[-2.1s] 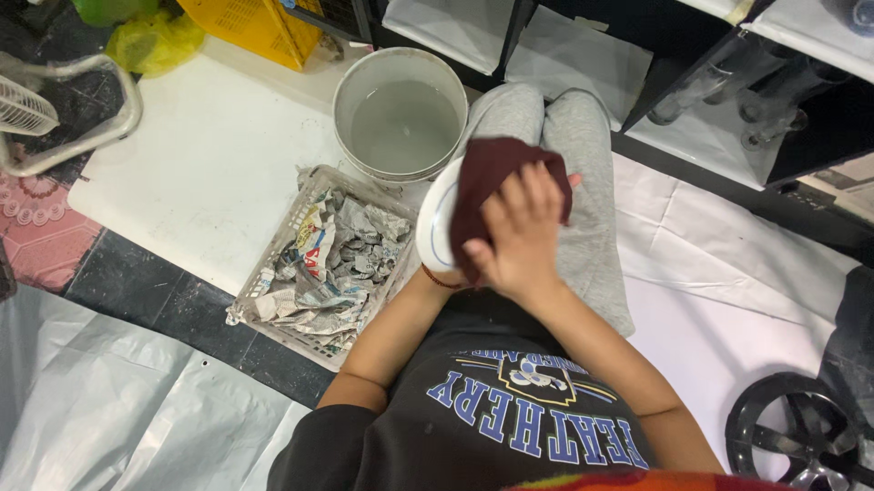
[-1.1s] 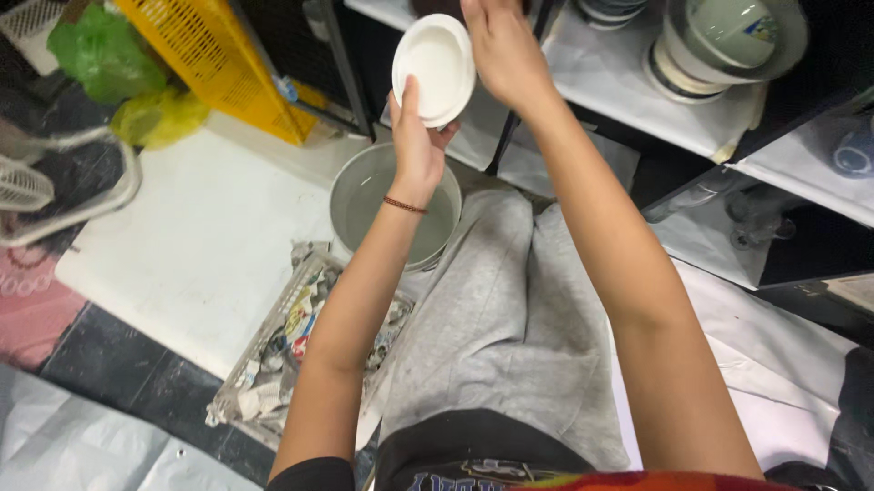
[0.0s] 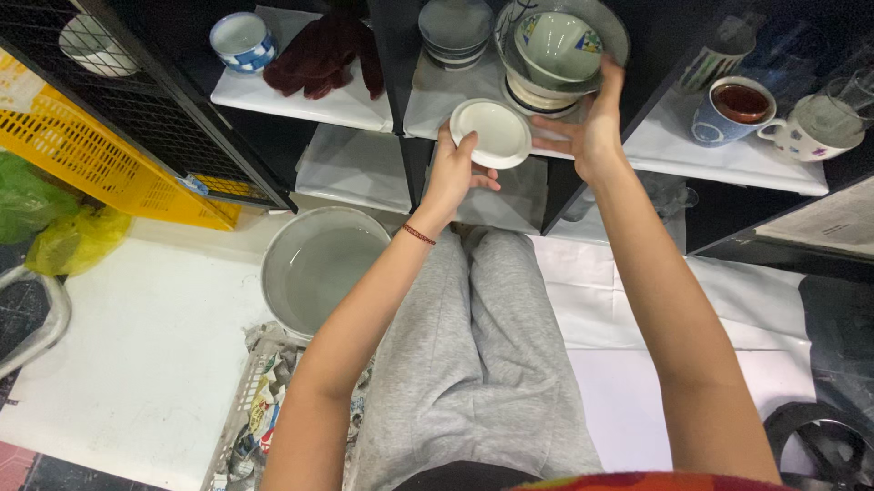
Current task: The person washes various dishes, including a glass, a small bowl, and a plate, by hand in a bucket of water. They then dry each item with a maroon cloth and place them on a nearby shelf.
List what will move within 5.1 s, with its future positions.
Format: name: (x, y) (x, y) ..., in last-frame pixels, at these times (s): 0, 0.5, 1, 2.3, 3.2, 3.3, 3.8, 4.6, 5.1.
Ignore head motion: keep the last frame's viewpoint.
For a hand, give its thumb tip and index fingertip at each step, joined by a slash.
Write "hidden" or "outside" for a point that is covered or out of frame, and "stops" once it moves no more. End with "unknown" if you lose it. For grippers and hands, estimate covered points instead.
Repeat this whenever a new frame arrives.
small white plate: (490, 134) (494, 133) (500, 122) (546, 92) hidden hidden hidden hidden hidden
stack of patterned bowls: (560, 52) (567, 56) (572, 46) (583, 34) (581, 38) (577, 37) (566, 52) stops
left hand: (473, 132)/(464, 115) (476, 136)/(470, 116) (476, 130)/(474, 113) (536, 94)/(534, 67) (514, 62)/(529, 68) (508, 57)/(518, 64) (511, 53)/(514, 65) (519, 76)/(503, 58) (405, 297)/(430, 268)
right hand: (609, 66)/(582, 75) (583, 76)/(570, 78) (593, 78)/(576, 74) (606, 67)/(587, 69) (600, 58)/(582, 70) (599, 54)/(588, 71) (596, 62)/(579, 93) (604, 91)/(591, 87) (442, 296)/(441, 264)

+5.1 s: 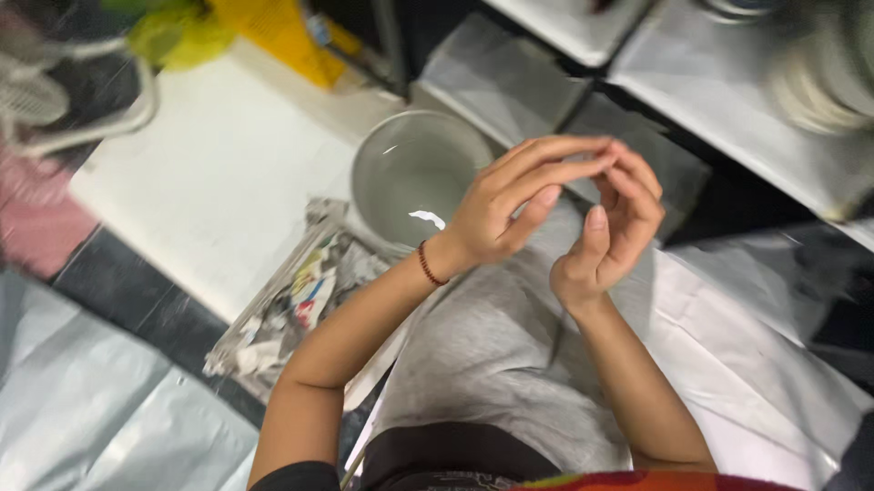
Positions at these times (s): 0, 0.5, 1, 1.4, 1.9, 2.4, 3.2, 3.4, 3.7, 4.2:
newspaper sheet with red lettering: (311, 289) (311, 289) (311, 289) (311, 289) (307, 316) (297, 316) (284, 337) (276, 343) (262, 354) (272, 362)
left hand: (557, 190)/(598, 164) (369, 254)/(361, 234) (322, 287)/(319, 298) (370, 301)/(371, 306) (363, 292)/(348, 300) (355, 316)/(344, 318) (310, 360)/(333, 336) (303, 360)/(326, 331) (290, 360)/(310, 329) (294, 359)/(303, 331)
right hand: (597, 202)/(615, 163) (442, 109)/(439, 77) (344, 311)/(339, 292) (330, 308)/(325, 297) (328, 306)/(327, 294) (348, 319)/(341, 304) (321, 366)/(324, 329) (322, 381)/(309, 349) (310, 380)/(305, 343) (337, 379)/(351, 360)

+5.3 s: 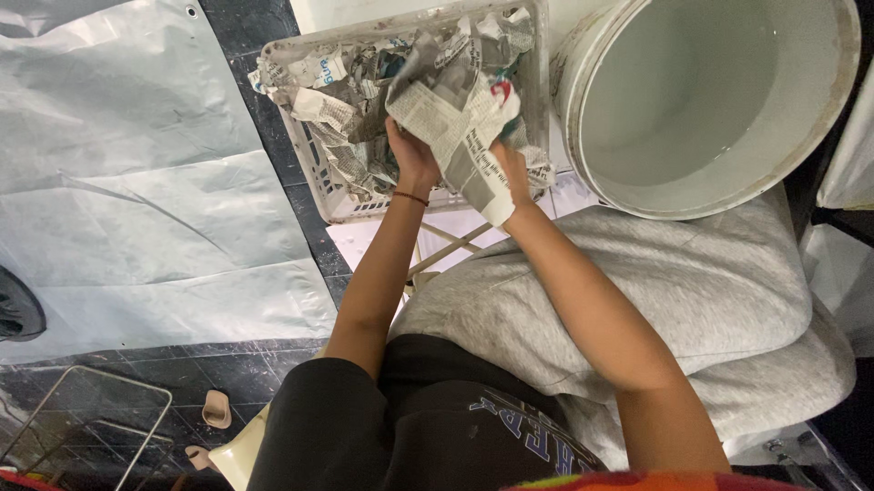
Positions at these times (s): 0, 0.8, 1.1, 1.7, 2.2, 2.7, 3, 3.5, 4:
newspaper sheet with red lettering: (453, 123) (465, 114) (450, 142) (446, 150) (455, 141) (460, 135) (451, 123) (450, 128) (398, 135)
green dish with white rim: hidden hidden hidden hidden hidden (462, 151) (457, 139) (477, 133) (511, 122)
left hand: (392, 113)/(421, 97) (394, 106)/(414, 93) (397, 109)/(418, 93) (397, 109)/(421, 101) (392, 114)/(413, 109) (403, 114)/(423, 106) (398, 115)/(417, 99) (378, 115)/(397, 102) (338, 120)/(336, 131)
right hand: (461, 164)/(471, 144) (501, 130)/(494, 136) (470, 156)/(480, 140) (470, 150)/(474, 120) (478, 156)/(488, 134) (498, 139)/(498, 115) (510, 114)/(505, 127) (475, 121)/(490, 91) (557, 110)/(548, 98)

